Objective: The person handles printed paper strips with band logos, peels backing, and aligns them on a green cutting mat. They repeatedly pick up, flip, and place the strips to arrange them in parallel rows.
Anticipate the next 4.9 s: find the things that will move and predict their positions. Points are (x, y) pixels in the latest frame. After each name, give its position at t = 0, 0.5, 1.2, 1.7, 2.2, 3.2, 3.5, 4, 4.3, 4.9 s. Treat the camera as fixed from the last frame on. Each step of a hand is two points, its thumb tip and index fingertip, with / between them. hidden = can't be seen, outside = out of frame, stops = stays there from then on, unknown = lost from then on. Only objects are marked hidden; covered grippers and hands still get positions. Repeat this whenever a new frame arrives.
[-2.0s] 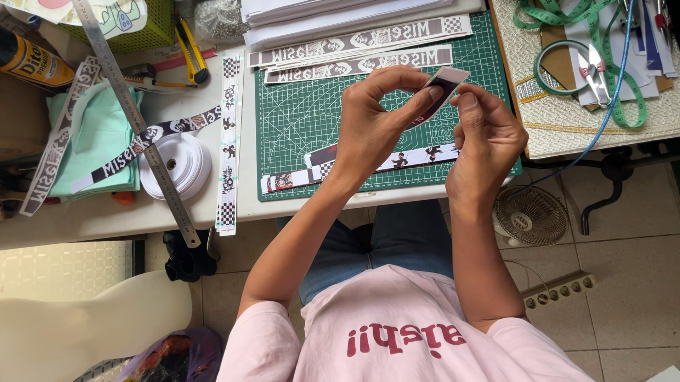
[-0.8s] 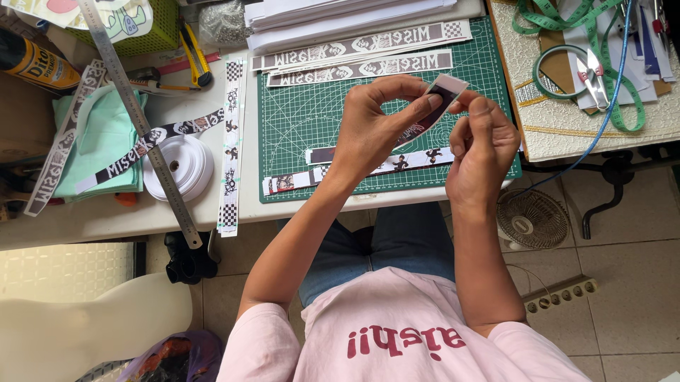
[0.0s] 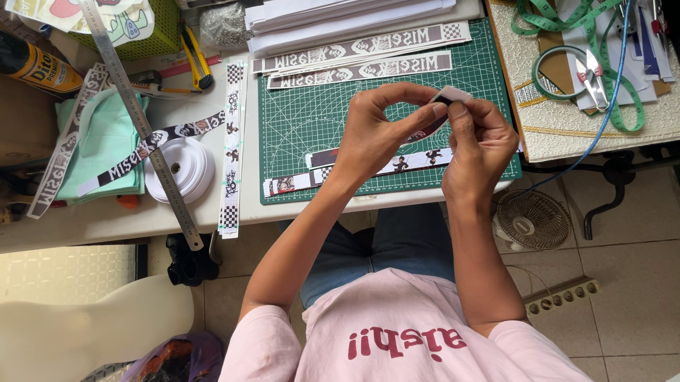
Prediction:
black and red Slipknot strip: (412, 137) (411, 131) (401, 129) (416, 130) (417, 130) (409, 128) (408, 127) (401, 151) (401, 151) (389, 153)
left hand: (436, 112)/(438, 102) (428, 110)/(420, 101) (428, 107)/(427, 90) (429, 105)/(426, 97) (435, 109)/(436, 95) (431, 98)/(430, 82) (398, 93)/(412, 92) (309, 150)/(305, 140) (303, 181)/(298, 169) (301, 178)/(296, 168)
right hand: (455, 105)/(454, 104) (455, 106)/(456, 109) (452, 105)/(454, 106) (448, 105)/(449, 105) (445, 105)/(446, 106) (443, 97)/(443, 104) (456, 90)/(457, 91) (515, 126)/(510, 121) (473, 146)/(470, 138) (404, 161)/(401, 146)

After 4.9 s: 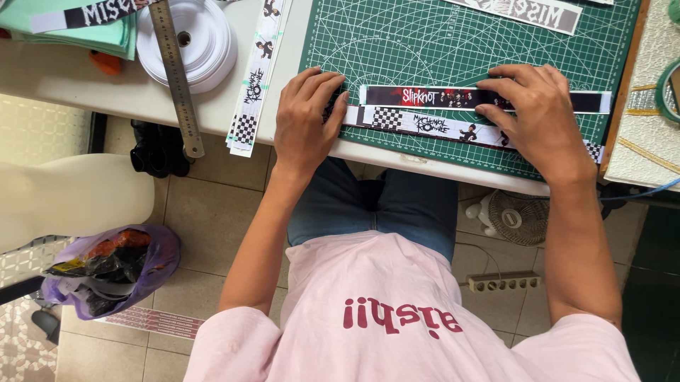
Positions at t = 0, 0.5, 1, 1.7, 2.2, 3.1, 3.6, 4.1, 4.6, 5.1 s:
black and red Slipknot strip: (473, 99) (480, 76) (467, 39) (490, 49) (491, 43) (468, 54) (459, 48) (461, 51) (454, 47) (452, 49)
left hand: (344, 95)/(340, 77) (384, 51)/(374, 15) (385, 36)/(388, 22) (389, 29)/(392, 16) (388, 13)/outside outside outside (349, 8)/outside stops
right hand: (479, 112)/(484, 89) (481, 82)/(481, 55) (520, 71)/(526, 37) (591, 94)/(596, 66) (600, 89)/(603, 63) (574, 98)/(581, 89) (495, 84)/(496, 61) (487, 80)/(485, 57) (459, 97)/(458, 55) (463, 99)/(460, 62)

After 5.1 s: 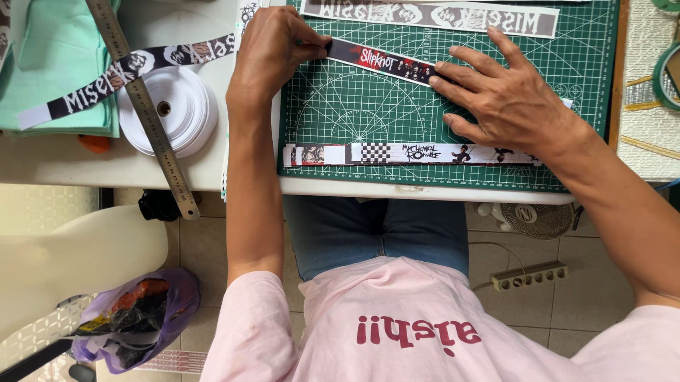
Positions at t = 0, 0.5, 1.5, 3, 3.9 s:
black and red Slipknot strip: (427, 73) (406, 61) (438, 66) (438, 63) (487, 71)
left hand: (324, 46)/(326, 30) (318, 43)/(320, 28) (320, 43)/(323, 24) (317, 40)/(317, 21) (493, 68)/(495, 63)
right hand: (447, 117)/(439, 81) (418, 84)/(407, 52) (519, 32)/(507, 4) (574, 127)/(560, 104) (570, 119)/(562, 100)

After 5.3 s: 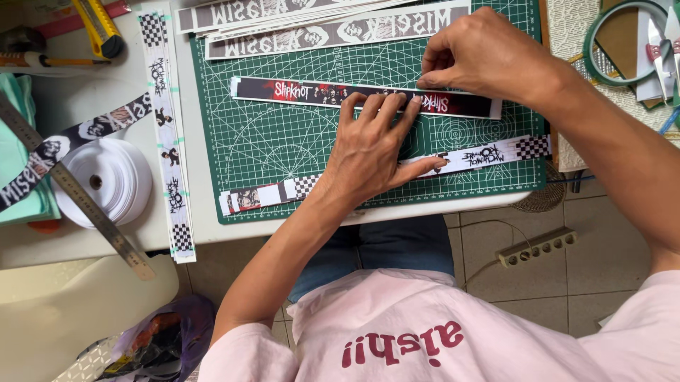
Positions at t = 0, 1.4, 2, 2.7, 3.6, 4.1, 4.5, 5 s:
left hand: (444, 167)/(414, 99) (442, 164)/(416, 103) (445, 170)/(407, 113) (441, 171)/(405, 114) (442, 171)/(406, 114) (444, 168)/(408, 109) stops
right hand: (423, 79)/(430, 64) (428, 85)/(435, 70) (429, 115)/(435, 101) (423, 115)/(432, 101) (467, 80)/(479, 76) (499, 116)/(497, 105) stops

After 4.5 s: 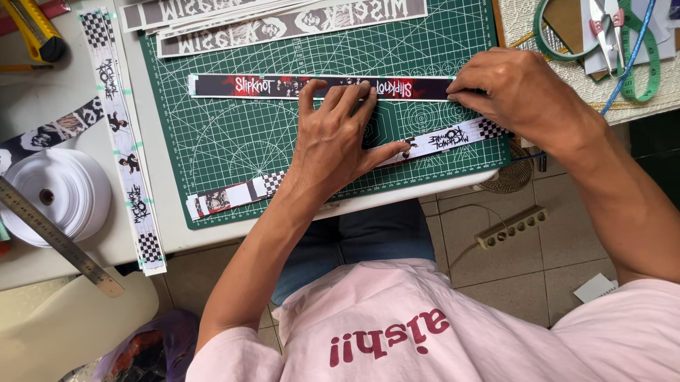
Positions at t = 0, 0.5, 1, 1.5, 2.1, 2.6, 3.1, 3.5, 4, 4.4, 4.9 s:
black and red Slipknot strip: (324, 86) (323, 85) (326, 86) (325, 86) (324, 87) (326, 89) (326, 89) (332, 88) (338, 85) (328, 101) (281, 99)
left hand: (407, 151)/(369, 96) (407, 151)/(368, 94) (407, 152)/(369, 95) (408, 154)/(371, 96) (409, 157)/(370, 99) (408, 156)/(369, 99) (409, 157)/(373, 101) (410, 161)/(371, 102) (293, 124)/(247, 85) (271, 141)/(222, 93) (271, 161)/(223, 95)
right hand: (454, 98)/(456, 87) (454, 99)/(459, 89) (455, 101)/(460, 90) (454, 101)/(458, 90) (467, 93)/(468, 81) (456, 93)/(455, 82) (460, 96)/(462, 84) (455, 96)/(462, 89) (461, 101)/(470, 95) (463, 107)/(467, 96) (292, 101)/(285, 87)

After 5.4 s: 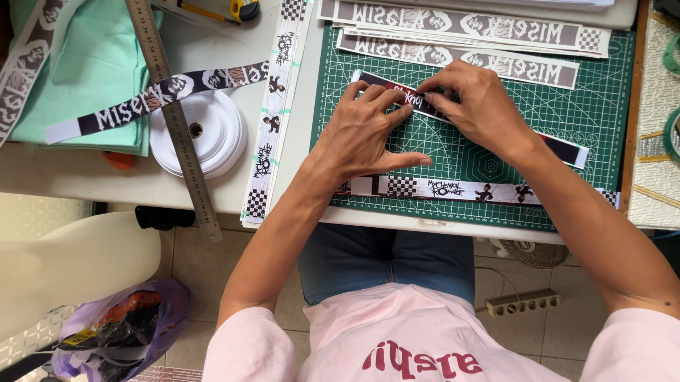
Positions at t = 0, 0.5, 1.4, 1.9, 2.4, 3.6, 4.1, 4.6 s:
black and red Slipknot strip: (427, 104) (416, 102) (419, 104) (457, 118) (451, 110) (452, 112) (440, 108) (507, 125)
left hand: (430, 169)/(405, 108) (430, 168)/(401, 102) (425, 134)/(370, 116) (423, 130)/(364, 114) (421, 128)/(364, 109) (421, 131)/(361, 115) (339, 61)/(331, 53) (338, 71)/(333, 68)
right hand: (428, 100)/(422, 90) (424, 105)/(428, 97) (416, 115)/(426, 98) (390, 70)/(391, 59) (367, 64)/(369, 52) (368, 63)/(369, 54) (378, 57)/(373, 47) (360, 77)/(360, 69)

